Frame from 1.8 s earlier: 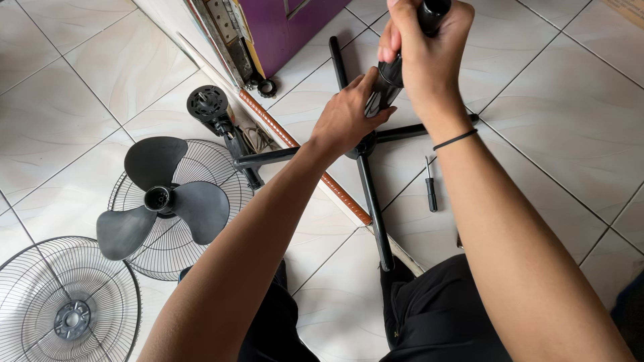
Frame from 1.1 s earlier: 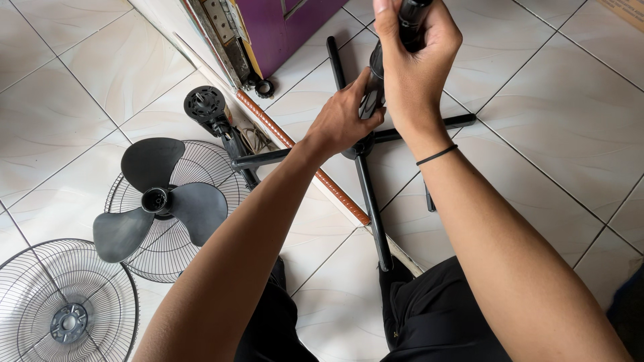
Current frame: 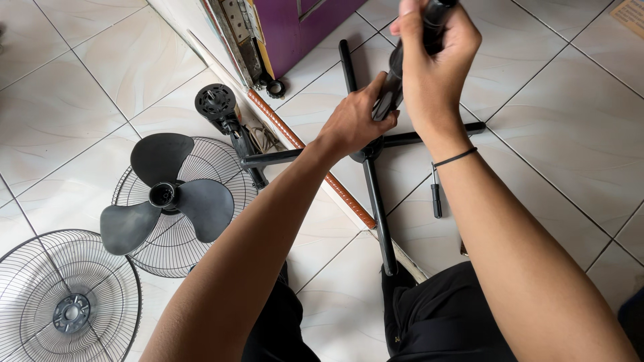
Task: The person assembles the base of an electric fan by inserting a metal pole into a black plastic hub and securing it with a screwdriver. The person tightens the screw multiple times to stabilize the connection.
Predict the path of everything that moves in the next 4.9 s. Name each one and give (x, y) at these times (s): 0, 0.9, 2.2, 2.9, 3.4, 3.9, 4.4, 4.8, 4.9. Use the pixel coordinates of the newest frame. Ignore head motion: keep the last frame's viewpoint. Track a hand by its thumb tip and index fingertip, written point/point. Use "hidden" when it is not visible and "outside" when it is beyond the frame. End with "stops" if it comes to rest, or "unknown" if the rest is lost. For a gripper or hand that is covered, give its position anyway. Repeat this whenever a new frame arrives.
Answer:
black fan pole: (399, 65) (395, 66) (393, 65) (406, 72) (389, 56) (328, 44) (325, 39) (333, 43) (332, 45)
left hand: (395, 117)/(385, 79) (399, 113)/(383, 74) (394, 114)/(388, 76) (402, 117)/(393, 87) (386, 107)/(372, 60) (341, 84)/(315, 19) (343, 71)/(316, 8) (357, 70)/(317, 8) (360, 70)/(314, 6)
right hand: (406, 6)/(404, 24) (393, 15)/(394, 39) (404, 7)/(403, 30) (412, 8)/(420, 47) (392, 5)/(391, 20) (337, 85)/(356, 30) (324, 104)/(341, 39) (336, 93)/(347, 38) (339, 96)/(349, 43)

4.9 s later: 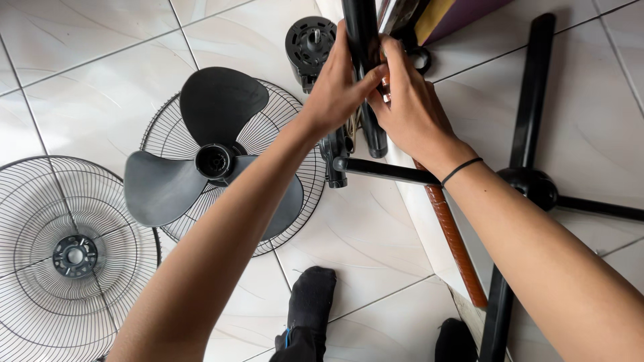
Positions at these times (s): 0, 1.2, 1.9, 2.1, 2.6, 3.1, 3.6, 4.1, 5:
black fan pole: (363, 42) (360, 52) (354, 45) (352, 44) (343, 63) (257, 97) stops
black cross-shaped fan base: (525, 193) (525, 193) (525, 193) (525, 193) (525, 193) (525, 193) (525, 193) (525, 193) (343, 125)
left hand: (388, 67)/(348, 5) (370, 87)/(340, 41) (366, 86)/(337, 37) (362, 78)/(336, 36) (333, 70)/(319, 32) (324, 71)/(316, 31) (330, 53)/(327, 23) (342, 99)/(333, 68) (339, 162)/(344, 97)
right hand: (367, 91)/(381, 39) (363, 121)/(380, 40) (354, 121)/(370, 52) (350, 118)/(360, 51) (334, 104)/(342, 49) (342, 106)/(343, 70) (375, 70)/(375, 48) (368, 95)/(370, 77) (338, 156)/(355, 103)

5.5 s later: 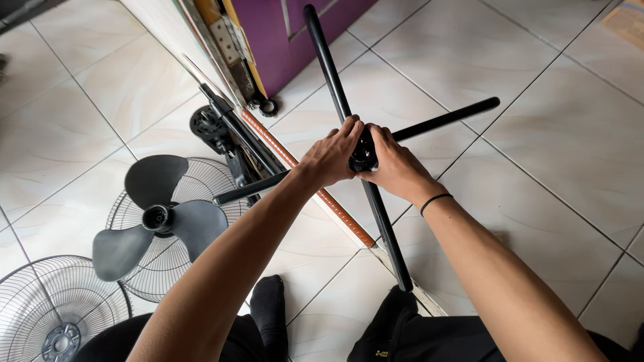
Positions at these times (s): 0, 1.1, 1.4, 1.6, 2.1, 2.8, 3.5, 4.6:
black cross-shaped fan base: (362, 151) (356, 109) (354, 102) (354, 101) (355, 102) (350, 100) (352, 101) (358, 97)
black-handled screwdriver: (432, 204) (432, 204) (432, 204) (432, 204) (432, 204) (432, 204) (432, 204) (459, 217)
left hand: (353, 180)/(360, 122) (338, 137)/(352, 88) (329, 123)/(349, 75) (333, 121)/(352, 73) (357, 135)/(348, 67) (357, 129)/(346, 68) (357, 129)/(348, 68) (356, 126)/(357, 66)
right hand: (358, 178)/(366, 128) (353, 139)/(360, 81) (352, 131)/(361, 73) (355, 133)/(368, 66) (364, 136)/(378, 88) (299, 334)/(295, 325) (330, 249)/(332, 249) (462, 224)/(485, 212)

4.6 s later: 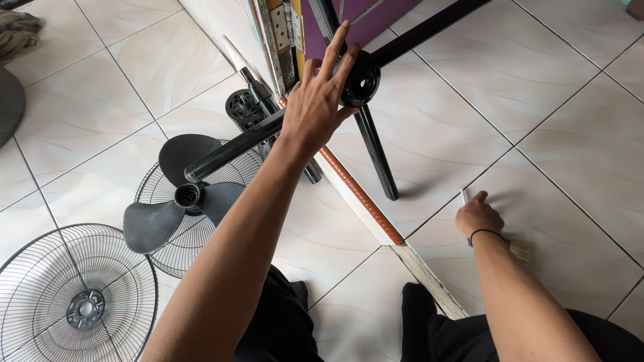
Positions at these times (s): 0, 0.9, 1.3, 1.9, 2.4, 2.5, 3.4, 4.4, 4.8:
black-handled screwdriver: (467, 206) (433, 137) (415, 80) (408, 93) (408, 93) (410, 93) (398, 92) (396, 81) (400, 76)
left hand: (354, 112)/(354, 45) (356, 109)/(351, 39) (363, 108)/(349, 31) (362, 112)/(350, 36) (362, 114)/(343, 33) (362, 112)/(345, 33) (360, 114)/(343, 37) (360, 113)/(344, 39) (360, 113)/(346, 41)
right hand: (461, 210)/(484, 196) (427, 133)/(434, 138) (408, 78)/(405, 86) (391, 94)/(398, 83) (403, 88)/(382, 80) (400, 86)/(379, 80) (398, 85)/(385, 80) (395, 73)/(383, 86) (393, 73)/(390, 71)

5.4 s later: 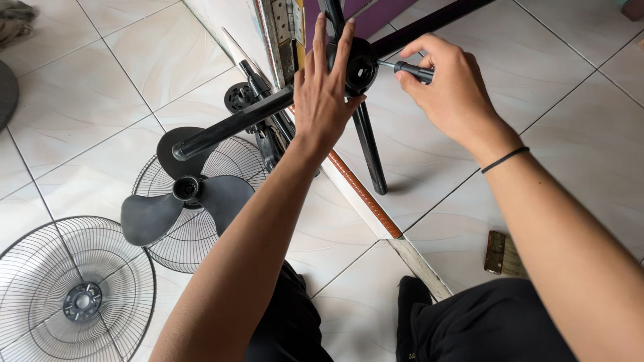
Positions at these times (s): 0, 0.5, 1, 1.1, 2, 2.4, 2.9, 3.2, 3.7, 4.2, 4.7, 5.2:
black-handled screwdriver: (408, 69) (412, 57) (414, 65) (416, 68) (413, 73) (418, 64) (416, 68) (416, 65) (418, 66) (415, 71) (414, 71) (418, 60)
right hand: (402, 70)/(407, 61) (413, 46)/(424, 45) (419, 63)/(423, 58) (421, 54)/(424, 60) (421, 58)/(419, 61) (422, 60)/(426, 61) (420, 63)/(425, 71) (421, 59)/(419, 55) (423, 60)/(422, 56) (421, 64)/(422, 71) (421, 57)/(422, 64) (423, 61)/(422, 55)

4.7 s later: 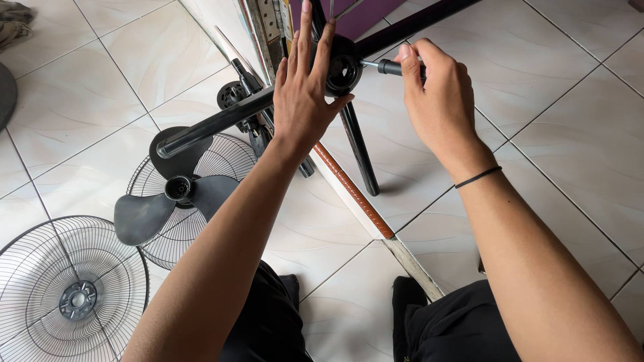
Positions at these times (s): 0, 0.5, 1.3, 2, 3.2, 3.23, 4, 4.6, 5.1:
left hand: (350, 99)/(330, 23) (349, 99)/(330, 25) (350, 97)/(341, 24) (352, 96)/(335, 26) (354, 94)/(335, 27) (354, 94)/(335, 27) (352, 93)/(333, 27) (349, 95)/(336, 27) (330, 90)/(365, 76)
right hand: (400, 53)/(401, 60) (400, 57)/(400, 51) (397, 55)/(397, 60) (399, 56)/(401, 51) (401, 55)/(402, 58) (401, 55)/(401, 58) (402, 52)/(403, 57) (401, 53)/(400, 54) (401, 50)/(401, 31)

